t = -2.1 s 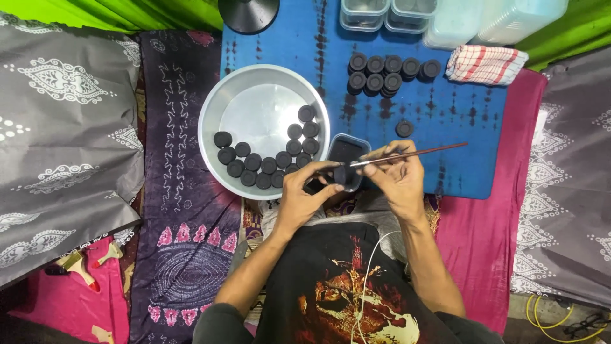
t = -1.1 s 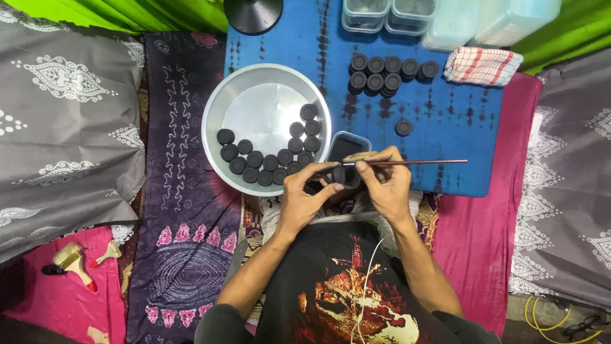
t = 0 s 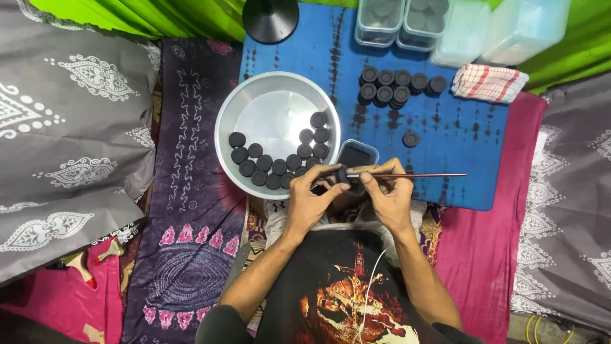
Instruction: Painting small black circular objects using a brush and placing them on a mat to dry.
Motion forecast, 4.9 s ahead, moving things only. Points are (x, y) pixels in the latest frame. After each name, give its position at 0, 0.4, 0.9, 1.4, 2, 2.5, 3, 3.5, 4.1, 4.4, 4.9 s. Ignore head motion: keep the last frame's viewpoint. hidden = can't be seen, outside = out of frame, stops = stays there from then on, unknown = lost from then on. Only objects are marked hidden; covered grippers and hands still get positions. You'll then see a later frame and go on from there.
thin red-handled paintbrush: (407, 176) (405, 176) (408, 183) (409, 186) (412, 190) (410, 186) (406, 184) (409, 182) stops

